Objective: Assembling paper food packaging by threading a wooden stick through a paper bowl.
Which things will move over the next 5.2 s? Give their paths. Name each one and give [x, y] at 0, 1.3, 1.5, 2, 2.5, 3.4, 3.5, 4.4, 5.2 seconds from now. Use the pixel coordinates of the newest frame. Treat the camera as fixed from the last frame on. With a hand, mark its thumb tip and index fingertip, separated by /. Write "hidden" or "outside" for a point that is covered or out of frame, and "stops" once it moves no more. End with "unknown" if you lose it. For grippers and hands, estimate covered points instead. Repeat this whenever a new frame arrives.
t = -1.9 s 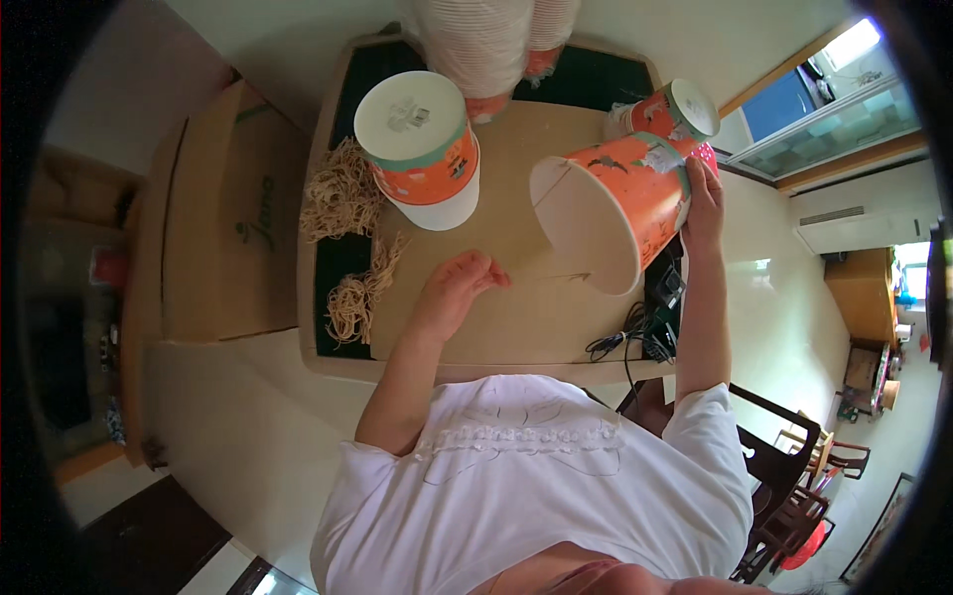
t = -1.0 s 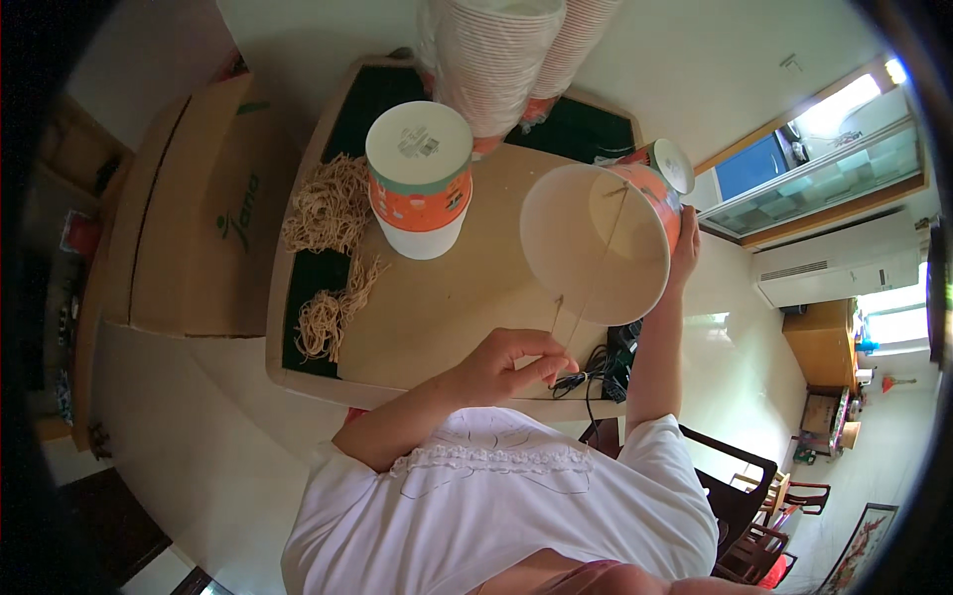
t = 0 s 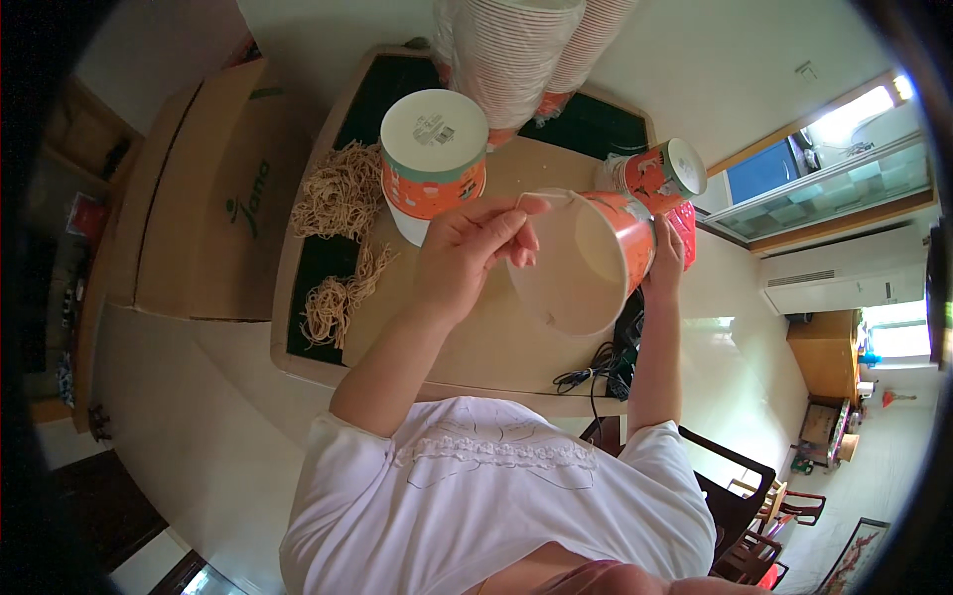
orange printed paper bucket: [584, 259] [505, 320] [523, 293] [539, 344] [533, 295] [731, 205] [728, 211] [678, 175] [659, 173]
left hand: [516, 217]/[541, 207] [579, 246]/[580, 229] [516, 273]/[521, 256] [510, 311]/[515, 325] [522, 304]/[527, 315] [725, 475]/[736, 446] [732, 476]/[743, 441] [724, 475]/[723, 447] [705, 475]/[699, 453]
right hand: [660, 217]/[644, 207] [669, 213]/[653, 222] [646, 240]/[637, 254] [560, 272]/[553, 274] [565, 288]/[558, 295] [787, 236]/[783, 227] [782, 236]/[780, 226] [709, 175]/[711, 171] [680, 190]/[676, 160]

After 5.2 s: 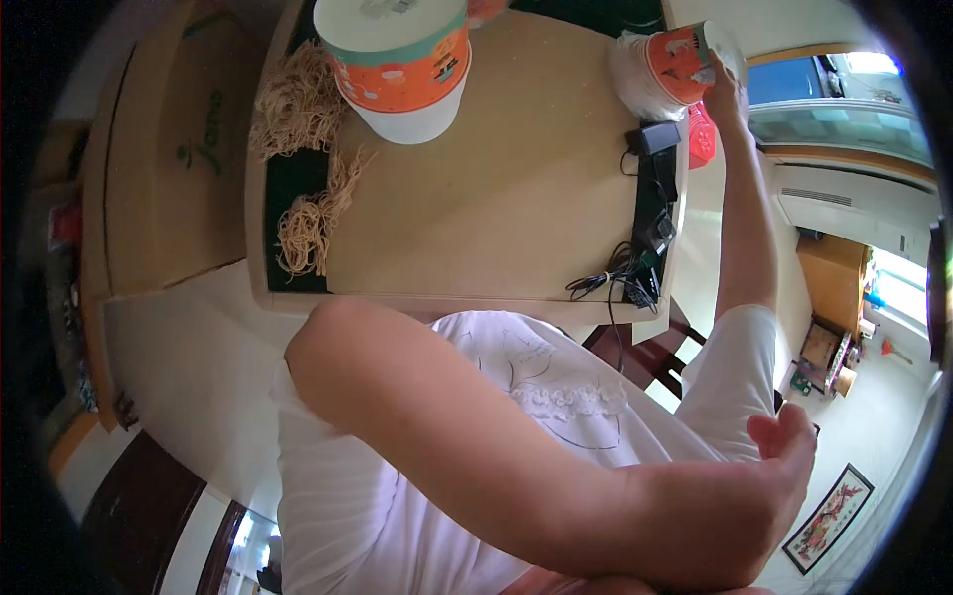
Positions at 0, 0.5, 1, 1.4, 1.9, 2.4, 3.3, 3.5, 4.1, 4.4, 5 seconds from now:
orange printed paper bucket: [393, 40] [393, 40] [393, 40] [393, 40] [393, 40] [393, 40] outside outside [523, 238] [510, 230] [505, 231]
left hand: [754, 485]/[755, 463] [497, 399]/[494, 383] [590, 485]/[592, 468] outside outside [406, 63]/outside [391, 55]/outside [350, 23]/outside [360, 220]/[359, 218] [298, 218]/[296, 218] [347, 210]/[328, 193]
right hand: [713, 84]/[708, 51] [637, 414]/[643, 389] [674, 592]/[701, 560] [721, 550]/[719, 555] [701, 572]/outside [543, 174]/[528, 148] [465, 58]/outside [518, 41]/outside [570, 222]/[564, 214] [554, 215]/[555, 206] [582, 204]/[587, 183]

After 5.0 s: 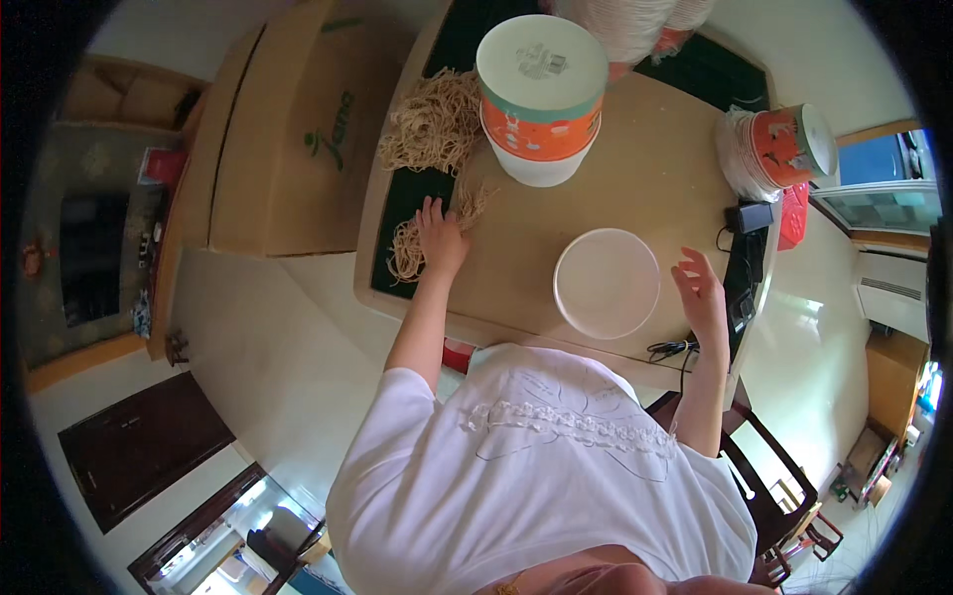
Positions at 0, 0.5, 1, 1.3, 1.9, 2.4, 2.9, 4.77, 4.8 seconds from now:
bundle of tan paper strings: [424, 241] [371, 212] [368, 206] [510, 254] [513, 223] [539, 210] [513, 247] [280, 186] [286, 194]
left hand: [462, 232]/[448, 212] [302, 217]/[304, 213] [341, 195]/[343, 176] [476, 219]/[478, 199] [521, 248]/[507, 206] [525, 221]/[520, 198] [482, 229]/[496, 225] [200, 175]/[227, 169] [214, 175]/[247, 168]
right hand: [677, 271]/[685, 252] [682, 276]/[689, 253] [666, 274]/[667, 247] [519, 245]/[511, 174] [542, 211]/[528, 194] [572, 208]/[546, 185] [555, 255]/[552, 231] [557, 204]/[557, 201] [555, 204]/[556, 200]

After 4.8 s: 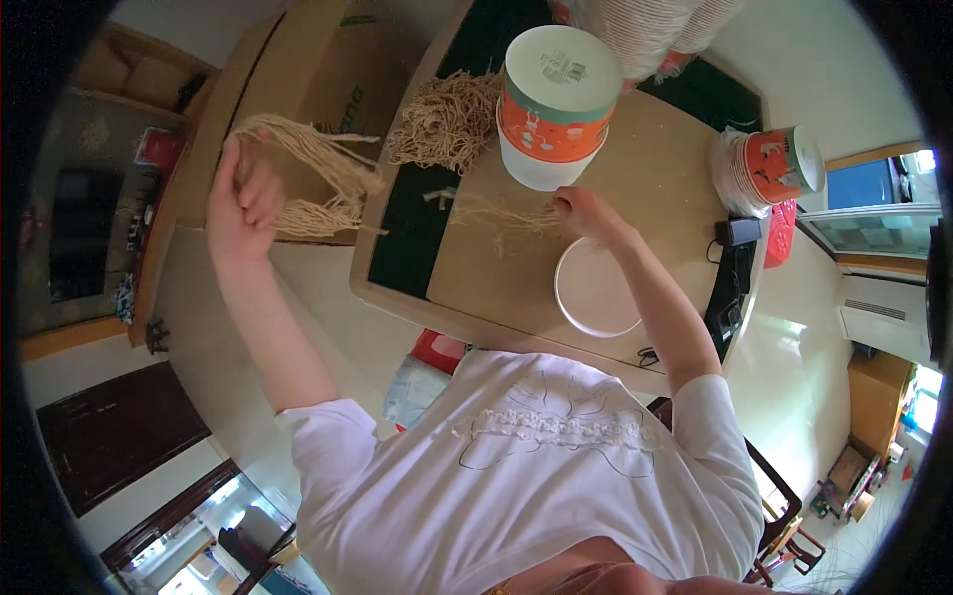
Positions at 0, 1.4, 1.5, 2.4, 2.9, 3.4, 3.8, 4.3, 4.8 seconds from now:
bundle of tan paper strings: [310, 164] [419, 242] [436, 248] [464, 249] [420, 238] [435, 246] [444, 249] stops
left hand: [231, 142]/[266, 138] [365, 205]/[360, 201] [402, 215]/[395, 209] [447, 142]/[459, 162] [346, 202]/[353, 204] [444, 243]/[443, 242] [457, 230]/[454, 230] [440, 236]/[444, 224] [441, 239]/[444, 229]
right hand: [555, 207]/[555, 204] [488, 290]/[487, 270] [494, 299]/[489, 273] [489, 215]/[481, 176] [485, 285]/[491, 280] [507, 300]/[498, 285] [506, 257]/[506, 254] [461, 236]/[462, 229] [467, 243]/[472, 231]

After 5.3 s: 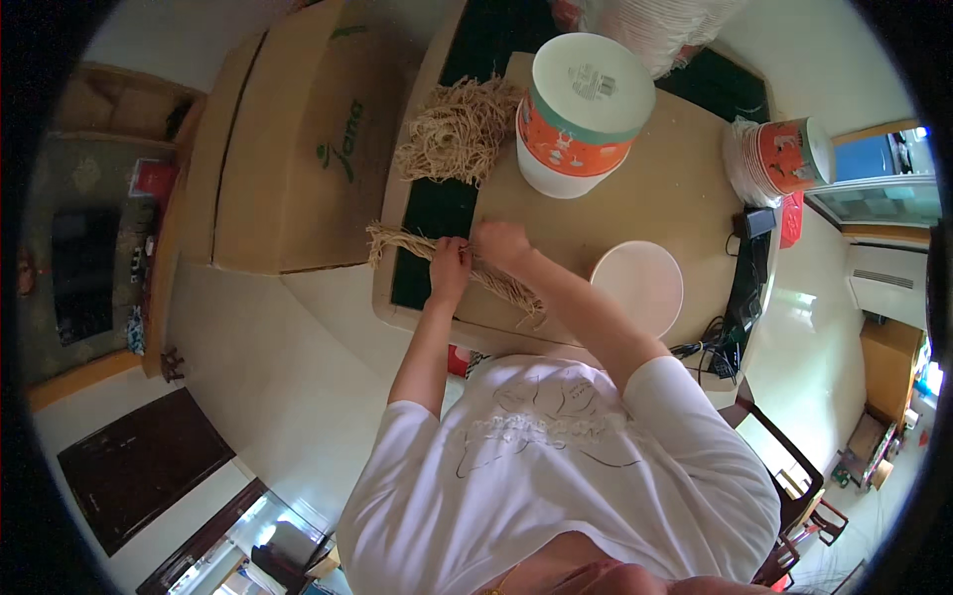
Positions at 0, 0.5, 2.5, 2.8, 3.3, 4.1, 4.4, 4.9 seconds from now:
orange printed paper bucket: [637, 290] [637, 290] [620, 318] [643, 323] [634, 318] [613, 300] [611, 300] [600, 299]
single tan paper string: hidden [537, 221] [651, 276] [665, 281] [661, 278] [661, 280] [657, 287] [653, 295]
left hand: [464, 251]/[464, 247] [464, 254]/[461, 250] [568, 315]/[564, 290] [620, 300]/[630, 271] [607, 278]/[607, 268] [646, 296]/[664, 283] [645, 300]/[649, 294] [636, 289]/[633, 290]
right hand: [485, 240]/[485, 236] [613, 198]/[608, 189] [657, 294]/[669, 281] [669, 298]/[672, 288] [655, 305]/[654, 302] [653, 290]/[650, 290] [647, 299]/[645, 298] [653, 304]/[656, 301]

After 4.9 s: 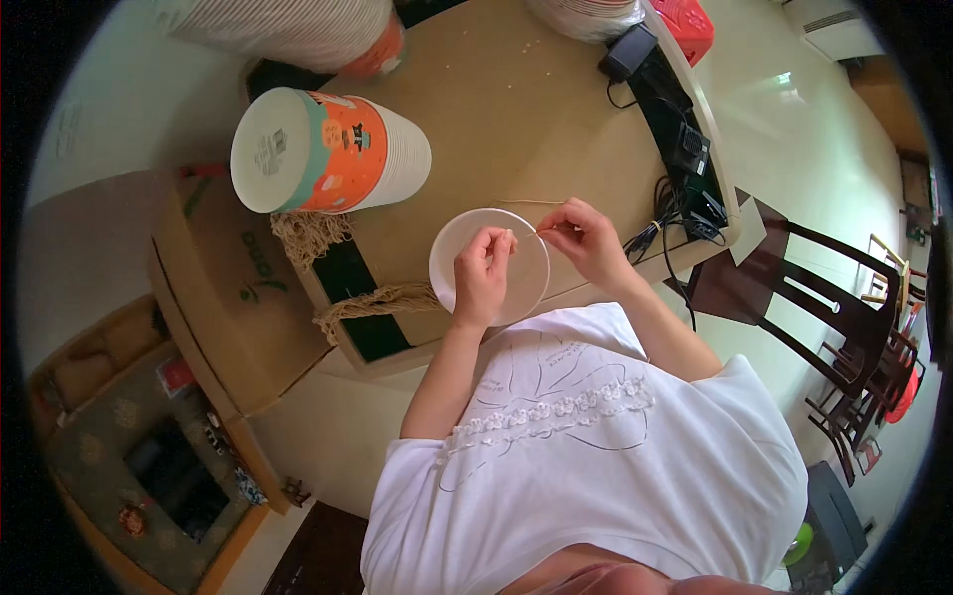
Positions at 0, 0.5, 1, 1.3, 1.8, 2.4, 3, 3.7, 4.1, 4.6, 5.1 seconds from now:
single tan paper string: [536, 228] [535, 225] [534, 223] [533, 223] [531, 214] [531, 214] [483, 223] [457, 208] [462, 215] [498, 218] [501, 219]
left hand: [512, 237]/[513, 238] [523, 248]/[521, 245] [520, 244]/[525, 254] [521, 241]/[527, 257] [524, 239]/[518, 231] [525, 231]/[523, 227] [505, 239]/[503, 238] [509, 223]/[510, 214] [514, 229]/[510, 226] [522, 227]/[530, 236] [526, 228]/[530, 231]
right hand: [543, 236]/[544, 232] [541, 244]/[540, 238] [538, 250]/[539, 244] [536, 250]/[538, 246] [546, 215]/[548, 214] [539, 222]/[539, 219] [484, 230]/[456, 221] [527, 256]/[531, 251] [534, 251]/[528, 243] [539, 248]/[532, 239] [543, 244]/[539, 234]

